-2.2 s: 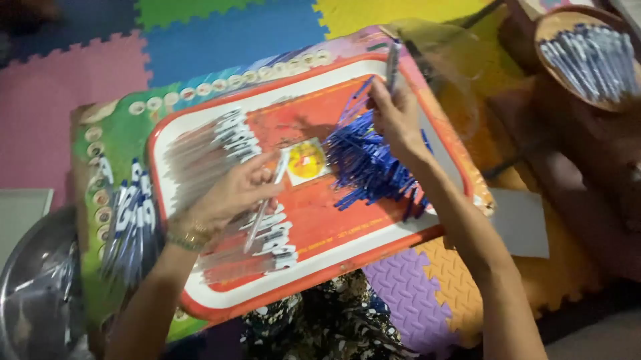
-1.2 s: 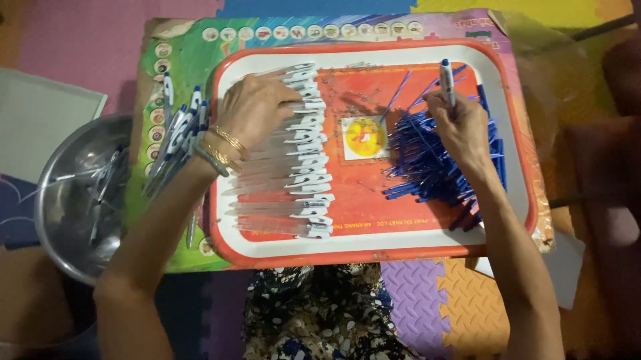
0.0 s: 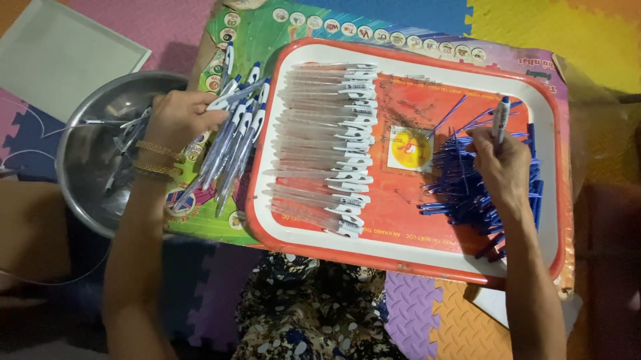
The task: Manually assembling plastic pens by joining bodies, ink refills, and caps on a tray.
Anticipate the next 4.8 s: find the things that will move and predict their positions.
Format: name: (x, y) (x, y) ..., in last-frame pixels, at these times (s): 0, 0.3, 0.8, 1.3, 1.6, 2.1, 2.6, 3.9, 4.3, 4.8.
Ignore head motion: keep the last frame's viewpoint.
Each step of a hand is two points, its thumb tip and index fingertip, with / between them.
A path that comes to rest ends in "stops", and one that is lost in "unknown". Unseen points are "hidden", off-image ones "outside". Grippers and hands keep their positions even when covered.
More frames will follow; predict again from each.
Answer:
clear pen with white clip and blue button: (499, 132) (497, 131) (394, 141) (485, 142) (466, 140) (459, 146) (494, 133) (507, 148) (451, 124) (467, 126)
clear pen with white clip: (232, 97) (217, 84) (340, 111) (364, 136) (370, 143) (367, 152) (367, 158) (369, 181) (380, 137) (341, 89)
left hand: (219, 116)/(222, 111) (202, 83)/(198, 77) (336, 117)/(335, 94) (367, 126)/(376, 104) (378, 151)/(389, 129) (375, 158)/(381, 131) (379, 165)/(387, 145) (383, 180)/(407, 139) (405, 129)/(401, 137) (364, 95)/(375, 100)
right hand: (477, 136)/(468, 134) (473, 134)/(466, 134) (375, 142)/(370, 127) (488, 132)/(431, 137) (405, 140)/(418, 131) (392, 139)/(400, 136) (444, 117)/(430, 122) (478, 159)/(465, 145) (432, 128)/(408, 130) (433, 135)/(430, 131)

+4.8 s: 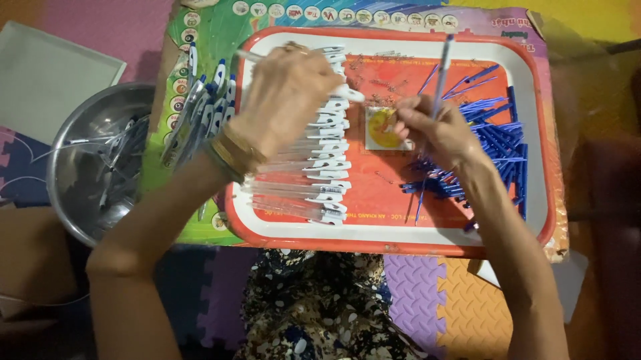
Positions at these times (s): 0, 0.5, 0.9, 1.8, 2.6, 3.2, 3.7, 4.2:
clear pen with white clip and blue button: (437, 98) (438, 71) (440, 76) (427, 122) (425, 126) (425, 123) (370, 184) (413, 83)
clear pen with white clip: (301, 77) (275, 70) hidden hidden hidden hidden hidden hidden
clear pen with white clip: hidden hidden (182, 115) (332, 128) (336, 134) (338, 135) (335, 130) (341, 156)
left hand: (326, 80)/(337, 83) (281, 79)/(299, 59) (179, 107)/(188, 82) (333, 113)/(341, 82) (341, 134)/(347, 106) (350, 138)/(352, 108) (347, 130)/(348, 107) (349, 161)/(359, 134)
right hand: (405, 111)/(401, 108) (413, 81)/(406, 71) (413, 84)/(405, 77) (368, 116)/(380, 109) (369, 116)/(380, 119) (366, 116)/(374, 121) (337, 140)/(341, 142) (376, 100)/(367, 111)

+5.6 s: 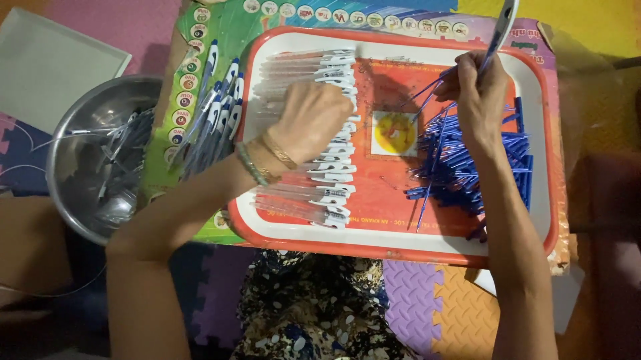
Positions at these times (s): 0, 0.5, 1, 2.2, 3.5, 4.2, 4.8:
clear pen with white clip and blue button: (491, 52) (496, 53) (488, 62) (471, 62) (457, 104) (449, 109) (406, 145)
clear pen with white clip: (311, 112) (299, 91) hidden hidden hidden hidden hidden
clear pen with white clip: hidden hidden hidden (204, 98) (363, 125) stops
blue ink refill: (436, 82) (426, 85) (422, 94) hidden hidden hidden hidden
left hand: (333, 105)/(328, 123) (307, 95)/(318, 83) (387, 116)/(394, 115) (203, 95)/(200, 86) (365, 117)/(371, 86) (368, 130)/(376, 104) (373, 129)/(372, 109)
right hand: (465, 60)/(461, 61) (467, 61)/(464, 60) (461, 66)/(456, 65) (456, 79)/(457, 73) (400, 102)/(414, 98) (395, 106)/(402, 106) (375, 121)/(370, 125)

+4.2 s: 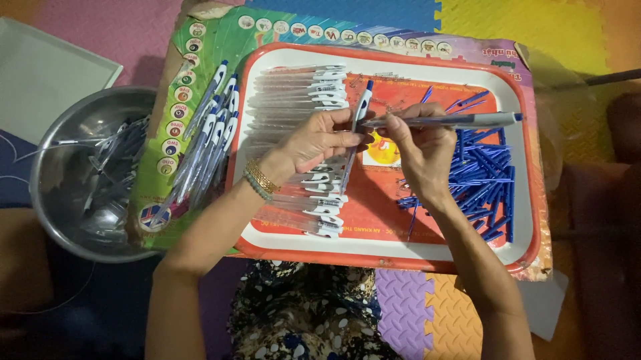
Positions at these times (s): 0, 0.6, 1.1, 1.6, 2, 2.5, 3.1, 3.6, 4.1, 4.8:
clear pen with white clip and blue button: (441, 121) (400, 154) (424, 91) (550, 75) (533, 105) (531, 105) (537, 134) (516, 130) (465, 116) (471, 120)
clear pen with white clip: (356, 137) (355, 134) (361, 157) (349, 176) (342, 118) (324, 95) (385, 135) (323, 85) (289, 70) hidden
left hand: (363, 140)/(371, 115) (368, 138)/(367, 119) (373, 157)/(382, 136) (364, 177)/(384, 130) (363, 106)/(362, 118) (342, 87)/(343, 88) (400, 136)/(407, 130) (336, 86)/(343, 75) (284, 62)/(296, 50) (211, 99)/(204, 88)
right hand: (390, 117)/(396, 117) (370, 130)/(365, 134) (398, 106)/(388, 109) (535, 69)/(524, 81) (518, 104)/(512, 114) (517, 101)/(508, 111) (524, 132)/(514, 138) (498, 145)/(498, 148) (450, 128)/(455, 139) (457, 131)/(450, 136)

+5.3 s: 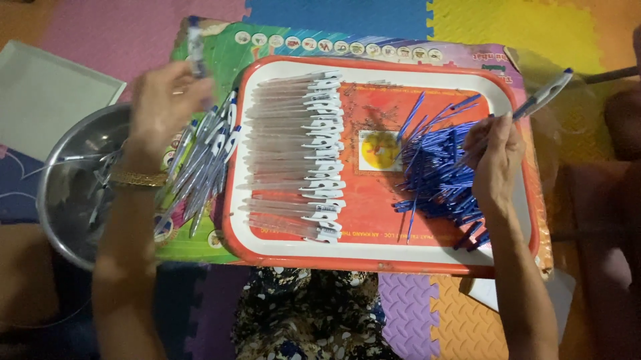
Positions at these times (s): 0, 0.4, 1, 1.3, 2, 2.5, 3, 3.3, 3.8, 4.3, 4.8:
clear pen with white clip and blue button: (516, 115) (441, 124) (427, 133) (419, 148) (409, 98) (541, 84) (457, 111) (478, 83) (448, 95) (509, 92) (461, 97)
clear pen with white clip: (198, 75) (340, 131) (343, 144) (341, 147) (347, 169) (339, 194) (348, 182) (331, 151) (317, 99) (291, 78) hidden
blue ink refill: hidden hidden hidden hidden hidden (459, 115) (436, 109) (424, 105) (416, 101) (448, 106) hidden
left hand: (215, 85)/(204, 83) (347, 144)/(351, 125) (349, 154)/(350, 133) (351, 152)/(347, 137) (356, 172)/(365, 145) (346, 196)/(370, 147) (359, 182)/(383, 140) (353, 151)/(360, 128) (347, 99)/(343, 106) (292, 81)/(302, 70) (233, 84)/(227, 59)
right hand: (513, 115)/(476, 133) (387, 125)/(395, 118) (375, 130)/(381, 127) (355, 136)/(360, 132) (382, 116)/(378, 120) (526, 78)/(523, 90) (437, 120)/(433, 129) (456, 85)/(450, 92) (431, 94)/(429, 89) (487, 93)/(479, 97) (456, 102)/(464, 109)

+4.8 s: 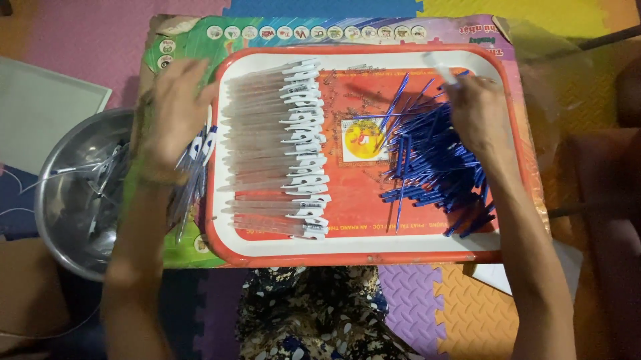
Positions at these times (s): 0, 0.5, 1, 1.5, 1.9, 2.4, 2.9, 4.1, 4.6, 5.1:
clear pen with white clip and blue button: (453, 82) (420, 118) (442, 118) (435, 119) (465, 88) (355, 132) (394, 115) (411, 123) (392, 158) (406, 70)
clear pen with white clip: hidden (173, 154) (182, 151) (171, 154) (171, 155) (292, 118) (328, 124) (332, 140) (332, 139) (337, 179)
left hand: (216, 86)/(208, 61) (197, 145)/(184, 125) (202, 158)/(192, 142) (176, 147)/(162, 120) (176, 159)/(168, 146) (268, 80)/(280, 65) (336, 125)/(338, 97) (340, 144)/(342, 124) (346, 142)/(346, 120) (351, 177)/(362, 120)
right hand: (448, 87)/(457, 94) (406, 116)/(403, 112) (430, 121)/(427, 110) (425, 121)/(415, 110) (444, 91)/(436, 89) (341, 152)/(325, 139) (370, 113)/(359, 136) (353, 124)/(361, 122) (346, 138)/(352, 133) (392, 83)/(383, 99)

